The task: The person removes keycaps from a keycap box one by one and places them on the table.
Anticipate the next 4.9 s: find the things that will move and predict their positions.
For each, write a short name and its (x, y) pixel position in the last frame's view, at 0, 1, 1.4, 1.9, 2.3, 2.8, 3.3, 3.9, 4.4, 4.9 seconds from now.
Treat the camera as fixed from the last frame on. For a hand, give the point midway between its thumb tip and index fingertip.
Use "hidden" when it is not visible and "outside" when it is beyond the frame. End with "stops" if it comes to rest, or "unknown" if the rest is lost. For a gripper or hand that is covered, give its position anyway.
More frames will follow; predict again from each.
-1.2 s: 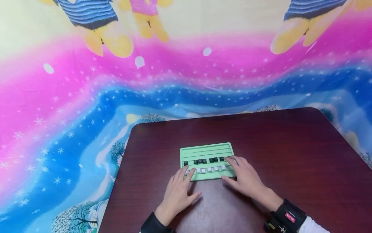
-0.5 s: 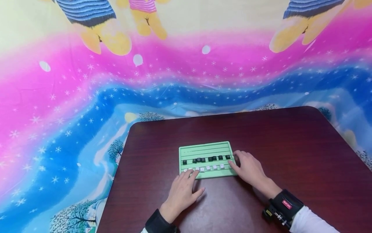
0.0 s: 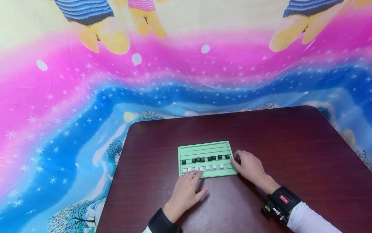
left hand: (207, 181) (208, 181) (208, 181) (208, 182) (210, 181) (210, 178) (212, 174) (217, 170) (222, 167) (225, 164)

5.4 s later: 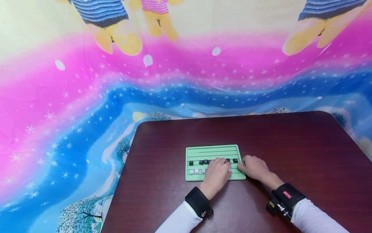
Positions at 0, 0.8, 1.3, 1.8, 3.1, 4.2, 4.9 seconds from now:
white keycap: (230, 170) hidden hidden hidden (244, 186) stops
left hand: (233, 168) (233, 170) (235, 168) (239, 171) (245, 187) stops

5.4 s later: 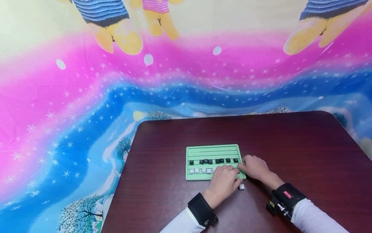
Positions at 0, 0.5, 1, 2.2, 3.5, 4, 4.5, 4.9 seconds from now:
white keycap: hidden hidden hidden hidden (224, 170) (224, 172) (226, 174) (230, 179)
left hand: (243, 177) (233, 169) (228, 169) (225, 171) (227, 171) (228, 173) (229, 175) (233, 180)

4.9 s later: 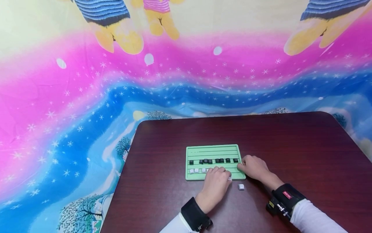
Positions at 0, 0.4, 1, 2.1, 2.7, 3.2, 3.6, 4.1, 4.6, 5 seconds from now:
white keycap: (230, 179) (233, 183) (235, 185) (238, 188) stops
left hand: (233, 180) (236, 184) (237, 186) (240, 190) (241, 190) (240, 186) (238, 183) (234, 180) (232, 177) (229, 173)

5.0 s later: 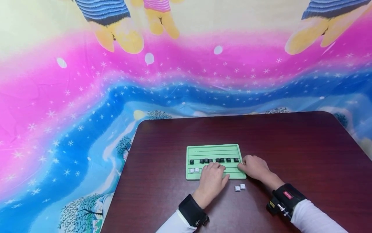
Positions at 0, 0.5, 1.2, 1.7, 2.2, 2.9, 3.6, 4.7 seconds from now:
left hand: (229, 172) (225, 170) (221, 169) (219, 171) (217, 170) (217, 170) (219, 170) (219, 174)

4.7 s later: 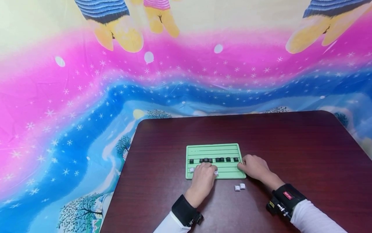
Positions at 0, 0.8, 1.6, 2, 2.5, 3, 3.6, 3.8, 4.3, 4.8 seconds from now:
white keycap: (216, 173) (218, 177) (225, 184) (228, 186) (231, 187) stops
left hand: (219, 173) (221, 178) (228, 184) (231, 186) (233, 188) (234, 189) (236, 190) (236, 191) (234, 189) (232, 185)

